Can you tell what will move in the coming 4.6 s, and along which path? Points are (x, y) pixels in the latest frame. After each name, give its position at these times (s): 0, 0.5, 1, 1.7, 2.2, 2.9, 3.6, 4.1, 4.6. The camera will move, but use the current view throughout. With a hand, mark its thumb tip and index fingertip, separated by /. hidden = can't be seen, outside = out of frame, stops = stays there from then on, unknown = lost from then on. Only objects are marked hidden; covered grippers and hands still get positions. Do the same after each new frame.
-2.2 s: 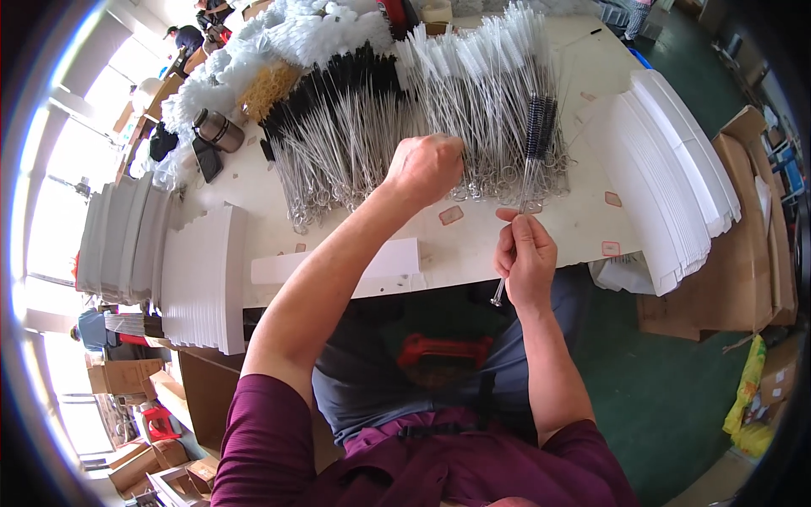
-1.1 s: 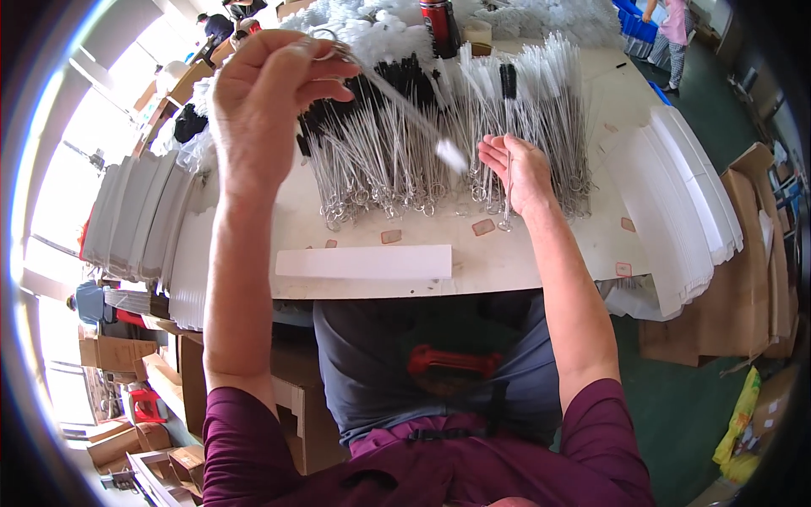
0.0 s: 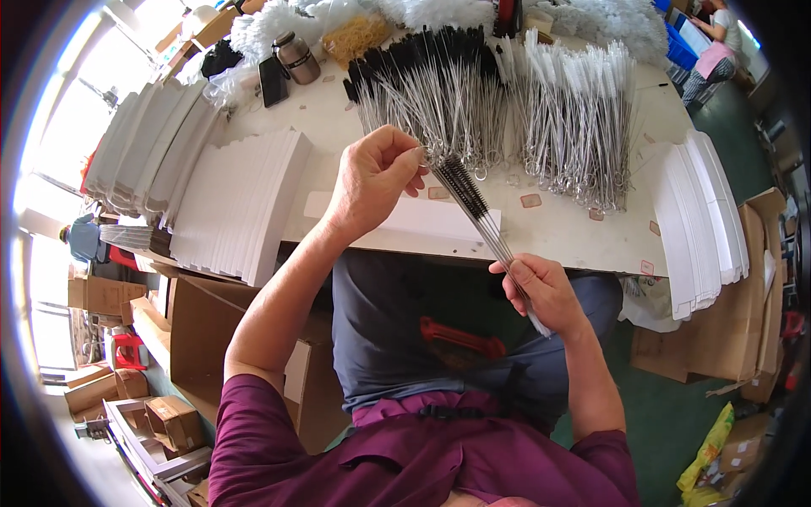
bunch of black-bristled wire brushes: (492, 238) (494, 245) (481, 267) (565, 264) (486, 273) (451, 284) (465, 283) (477, 282) (467, 289)
white-bristled wire brush: (487, 236) (498, 255) (481, 272) (568, 276) (488, 275) (454, 290) hidden hidden hidden
long white cardboard box: (405, 215) (405, 215) (405, 215) (405, 229) (320, 167) (333, 188) (384, 241) (369, 300) (377, 308)
left hand: (416, 152)/(417, 156) (440, 243)/(441, 224) (493, 264)/(497, 275) (407, 260)/(403, 207) (337, 156)/(357, 152) (328, 164)/(353, 156) (429, 321)/(433, 299) (418, 310)/(423, 279) (428, 311)/(425, 276)
right hand: (512, 263)/(492, 272) (522, 277)/(509, 286) (503, 300)/(498, 295) (573, 280)/(553, 285) (510, 304)/(494, 309) (487, 310)/(478, 318) (461, 311)/(475, 280) (469, 289)/(488, 250) (484, 268)/(468, 268)

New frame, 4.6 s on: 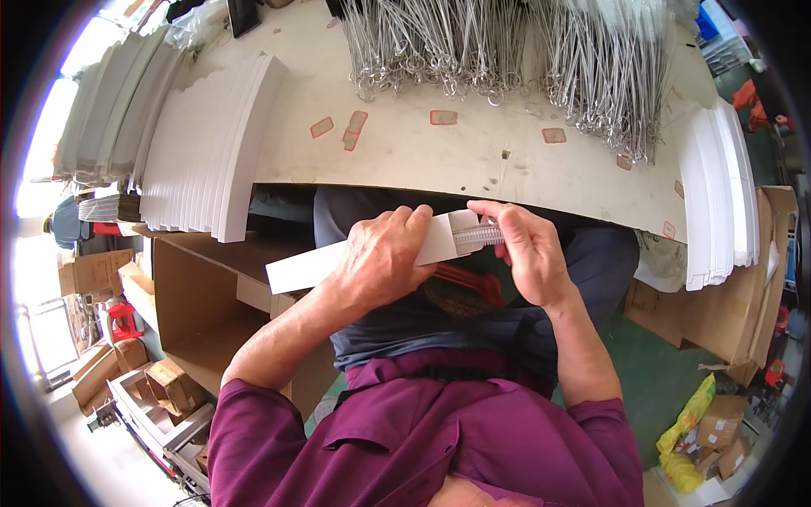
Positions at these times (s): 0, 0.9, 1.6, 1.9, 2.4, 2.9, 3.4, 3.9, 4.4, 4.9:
bunch of black-bristled wire brushes: (476, 236) (469, 236) (462, 240) (458, 239) hidden hidden hidden hidden hidden hidden
long white cardboard box: (367, 256) (377, 267) (374, 275) (372, 277) (372, 275) (379, 278) (406, 274) stops
left hand: (428, 257)/(425, 217) (444, 265)/(430, 219) (446, 270)/(429, 229) (447, 271)/(429, 230) (451, 272)/(435, 223) (448, 273)/(442, 214) (452, 276)/(448, 231) (454, 272)/(437, 230) (452, 278)/(438, 242) (448, 273)/(433, 231)
right hand: (499, 212)/(477, 210) (455, 259)/(475, 211) (482, 233)/(482, 221) (473, 248)/(470, 234) (462, 249)/(461, 237) (467, 258)/(458, 242) (466, 250)/(462, 234) (449, 244)/(452, 247) (460, 241)/(462, 252) (444, 259)/(450, 233)

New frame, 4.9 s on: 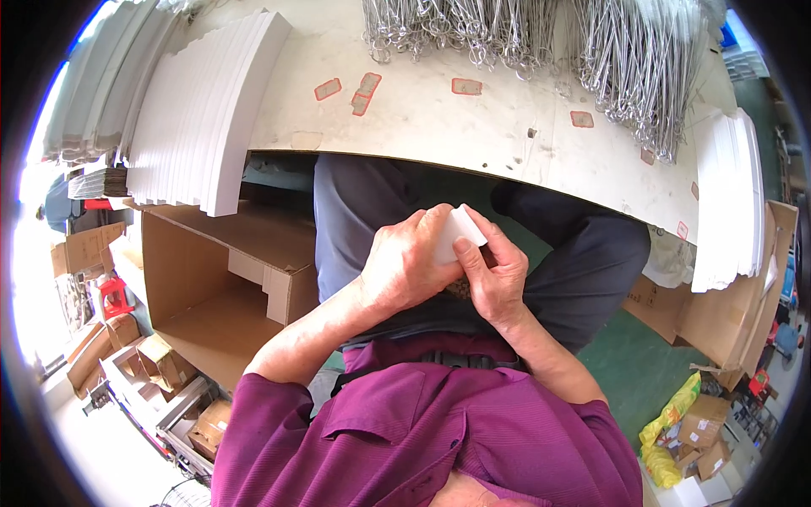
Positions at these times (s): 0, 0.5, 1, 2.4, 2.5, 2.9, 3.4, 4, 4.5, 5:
long white cardboard box: (418, 256) (416, 255) (411, 254) (386, 271) (384, 271) (384, 271) (380, 278) (373, 277) (341, 208) (281, 85)
left hand: (458, 253)/(445, 207) (455, 250)/(447, 208) (457, 248)/(443, 203) (459, 259)/(444, 208) (458, 258)/(445, 208) (455, 259)/(446, 210) (454, 262)/(446, 213) (442, 259)/(438, 215) (355, 209)/(348, 187) (292, 58)/(287, 37)
right hand: (457, 239)/(464, 211) (452, 240)/(461, 204) (460, 237)/(462, 198) (482, 231)/(464, 220) (479, 232)/(464, 218) (471, 237)/(465, 214) (465, 233)/(460, 228) (443, 253)/(449, 217) (492, 189)/(482, 172) (524, 197)/(516, 193)

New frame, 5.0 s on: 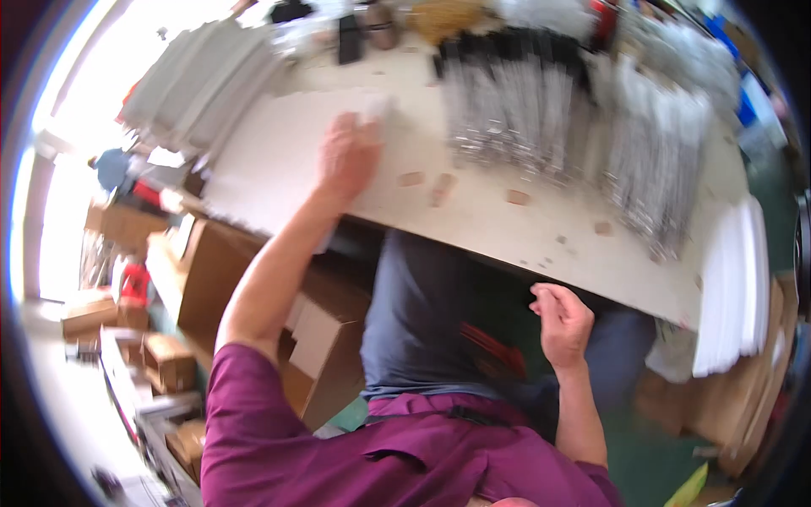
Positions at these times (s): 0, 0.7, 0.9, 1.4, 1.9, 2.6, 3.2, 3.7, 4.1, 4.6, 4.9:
long white cardboard box: (352, 165) (335, 176) stops
flat white cardboard box blank: hidden (725, 274) (717, 265) (760, 249) (482, 244) (485, 248) (476, 252) (478, 246) (490, 254) (500, 250) (497, 248)
left hand: (365, 144)/(363, 123) (428, 228)/(433, 192) (437, 238)/(440, 205) (496, 280)/(503, 244) (542, 287)/(556, 251) (514, 273)/(531, 235) (518, 277)/(536, 238) (516, 278)/(539, 241) (530, 284)/(547, 249) (505, 277)/(520, 231) (507, 279)/(519, 233)
right hand: (541, 288)/(535, 285) (691, 333)/(715, 315) (691, 322)/(714, 306) (718, 315)/(742, 311) (570, 313)/(572, 258) (565, 290)/(586, 263) (561, 283)/(575, 267) (585, 276)/(566, 276) (557, 296)/(579, 253) (556, 288)/(571, 244) (543, 282)/(558, 241)

